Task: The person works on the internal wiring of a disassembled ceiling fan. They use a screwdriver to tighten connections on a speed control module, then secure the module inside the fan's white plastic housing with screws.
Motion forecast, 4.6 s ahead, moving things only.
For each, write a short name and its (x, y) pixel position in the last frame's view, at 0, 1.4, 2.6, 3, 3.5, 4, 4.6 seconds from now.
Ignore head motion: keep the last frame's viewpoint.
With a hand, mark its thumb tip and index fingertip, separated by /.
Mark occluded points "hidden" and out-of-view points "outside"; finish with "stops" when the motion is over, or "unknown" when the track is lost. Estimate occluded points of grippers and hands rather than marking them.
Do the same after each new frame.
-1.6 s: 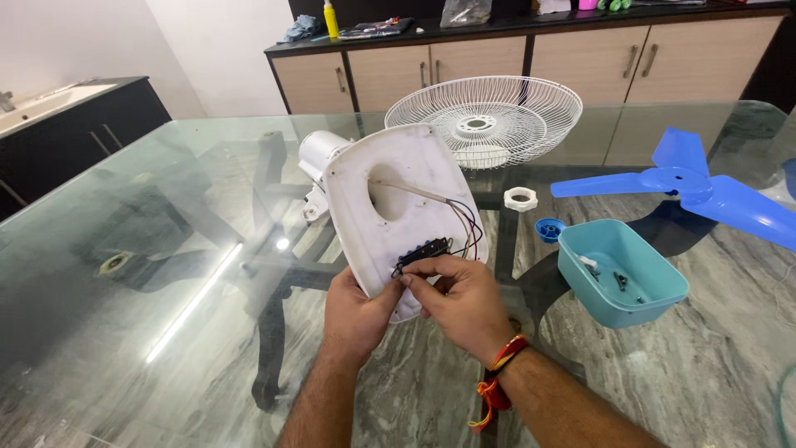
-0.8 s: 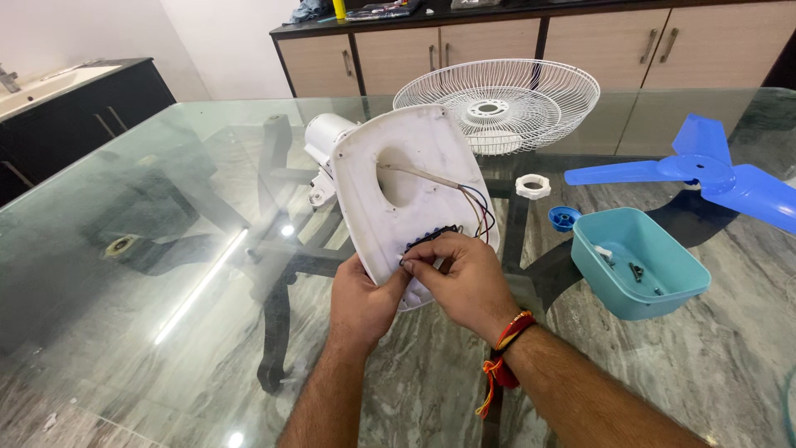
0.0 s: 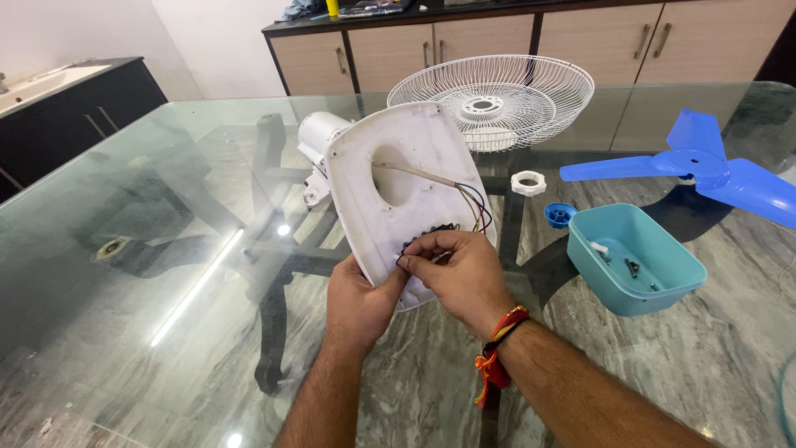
white plastic fan base with motor: (408, 200) (407, 206) (286, 198) (304, 198) (321, 196) (355, 204) (378, 211)
teal plastic container: (634, 258) (634, 258) (634, 258) (634, 258) (691, 244) (738, 255) (738, 255)
left hand: (403, 267)/(402, 255) (397, 268)/(401, 252) (290, 257)/(289, 237) (308, 258)/(303, 235) (324, 257)/(320, 237) (350, 260)/(349, 244) (364, 266)/(364, 258)
right hand: (403, 262)/(404, 254) (412, 261)/(416, 255) (472, 260)/(472, 231) (481, 241)/(485, 213) (664, 254)/(675, 183) (635, 223)/(632, 184) (582, 260)/(579, 246)

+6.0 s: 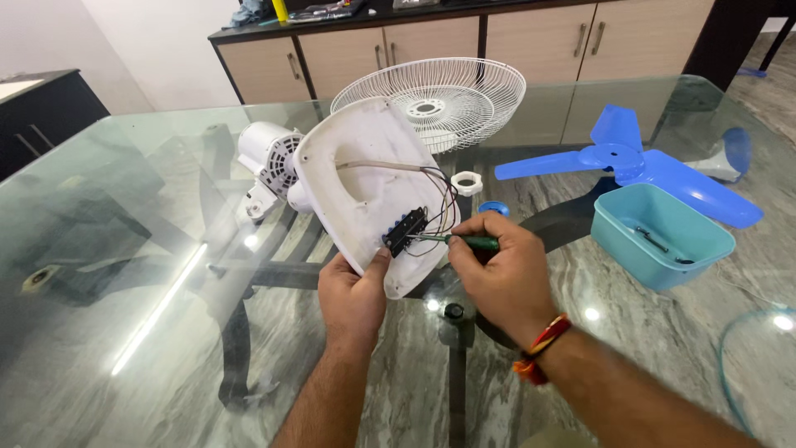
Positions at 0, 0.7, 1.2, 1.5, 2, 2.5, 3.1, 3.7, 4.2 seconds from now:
green-handled screwdriver: (458, 240) (434, 262) (433, 264) (426, 272) (427, 268) (427, 266) (431, 266) stops
right hand: (453, 248)/(454, 243) (432, 269)/(434, 258) (430, 272)/(432, 261) (423, 278)/(424, 269) (424, 277)/(424, 266) (424, 275)/(426, 264) (420, 267)/(431, 265) (432, 274)/(437, 252) (432, 264)/(448, 275)

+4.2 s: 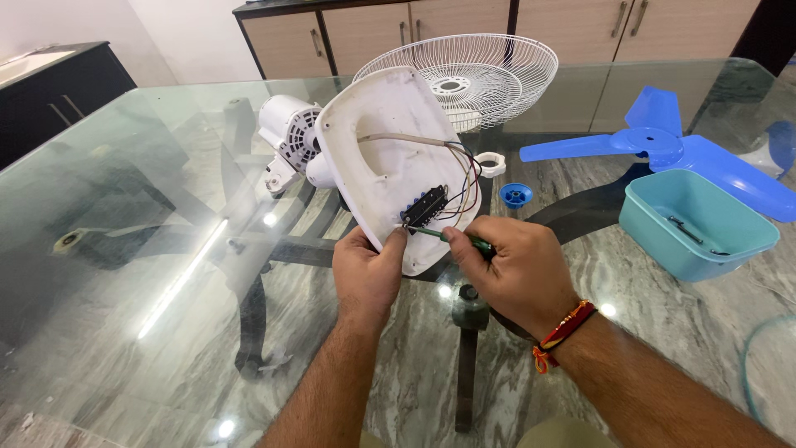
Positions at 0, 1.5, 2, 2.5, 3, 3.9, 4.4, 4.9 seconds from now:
right hand: (447, 238)/(463, 251) (450, 238)/(460, 228) (448, 225)/(458, 222) (451, 238)/(453, 234) (454, 235)/(450, 222) (436, 236)/(446, 243) (440, 239)/(444, 236) (441, 243)/(451, 232)

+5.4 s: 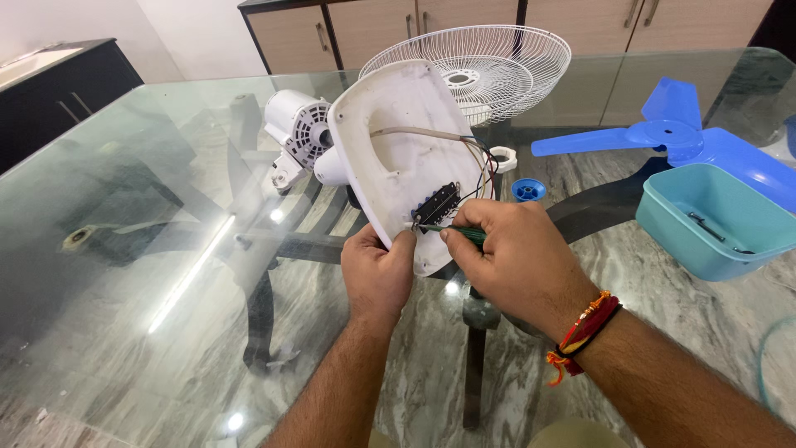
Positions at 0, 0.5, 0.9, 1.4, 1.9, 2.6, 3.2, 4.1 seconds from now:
white plastic fan base with motor: (409, 164) (404, 168) (395, 175) (393, 188) (407, 165) stops
teal plastic container: (716, 221) (716, 221) (716, 221) (788, 258) (626, 245) (579, 247) (582, 237) (593, 240)
green-handled screwdriver: (456, 231) (550, 208) (558, 214) (522, 217) stops
left hand: (407, 233)/(413, 227) (400, 217)/(394, 211) (403, 239)/(389, 229) (387, 237)/(346, 220) (443, 235)/(411, 180) (562, 306)/(538, 213) (560, 283)/(546, 195) (564, 293)/(548, 202)
right hand: (448, 241)/(457, 243) (529, 211)/(534, 200) (547, 230)/(542, 214) (643, 210)/(656, 191) (617, 283)/(605, 263) (636, 245)/(631, 237) (632, 248)/(629, 233) (555, 265)/(538, 247)

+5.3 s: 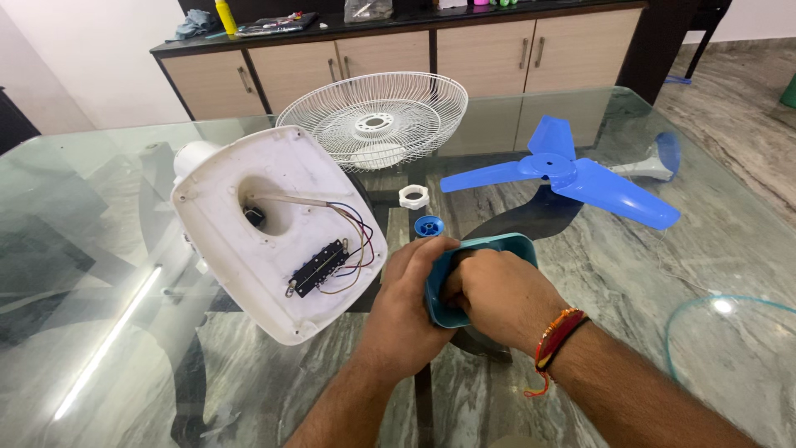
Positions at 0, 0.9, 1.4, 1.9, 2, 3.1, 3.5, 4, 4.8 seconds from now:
teal plastic container: (479, 276) (472, 271) (470, 271) (505, 247) stops
small metal screw: hidden hidden (433, 246) (420, 257) (426, 254) (397, 251) (353, 251) (347, 263) (344, 271)
left hand: (462, 317)/(451, 242) (469, 322)/(437, 231) (482, 320)/(418, 231) (442, 294)/(439, 281) (432, 297)/(430, 274) (294, 281)/(278, 259) (261, 292)/(262, 268) (269, 295)/(268, 269) (270, 295)/(268, 269)
right hand: (468, 301)/(453, 301) (470, 295)/(463, 291) (442, 248)/(432, 222) (428, 266)/(457, 175) (434, 265)/(463, 174) (400, 259)/(400, 227) (361, 258)/(368, 200) (354, 268)/(365, 197) (358, 266)/(357, 220)

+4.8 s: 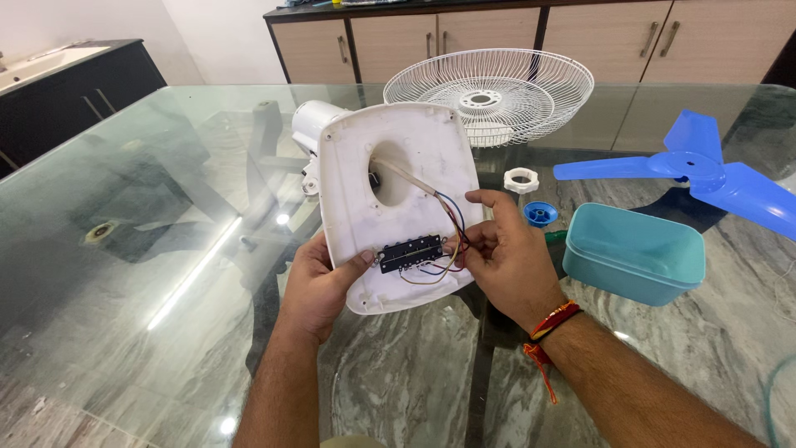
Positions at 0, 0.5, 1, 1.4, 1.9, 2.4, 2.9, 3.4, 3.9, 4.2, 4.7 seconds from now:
white plastic fan base with motor: (400, 207) (400, 204) (400, 205) (400, 205) (398, 204) (391, 203) (381, 200) (379, 201) (390, 199) stops
left hand: (373, 256)/(371, 231) (372, 254)/(372, 227) (371, 256)/(372, 235) (371, 255)/(373, 235) (319, 219)/(308, 218) (434, 246)/(444, 227) (436, 242)/(443, 230) (398, 247)/(436, 237) (398, 238)/(445, 234) (394, 238)/(444, 237) (429, 250)/(442, 232)
right hand: (462, 244)/(469, 197) (453, 245)/(468, 206) (446, 244)/(452, 236) (449, 244)/(448, 236) (465, 241)/(451, 229) (459, 247)/(456, 220) (478, 235)/(480, 200) (535, 211)/(517, 191) (535, 258)/(510, 239) (511, 248)/(496, 235) (526, 207)/(515, 195)

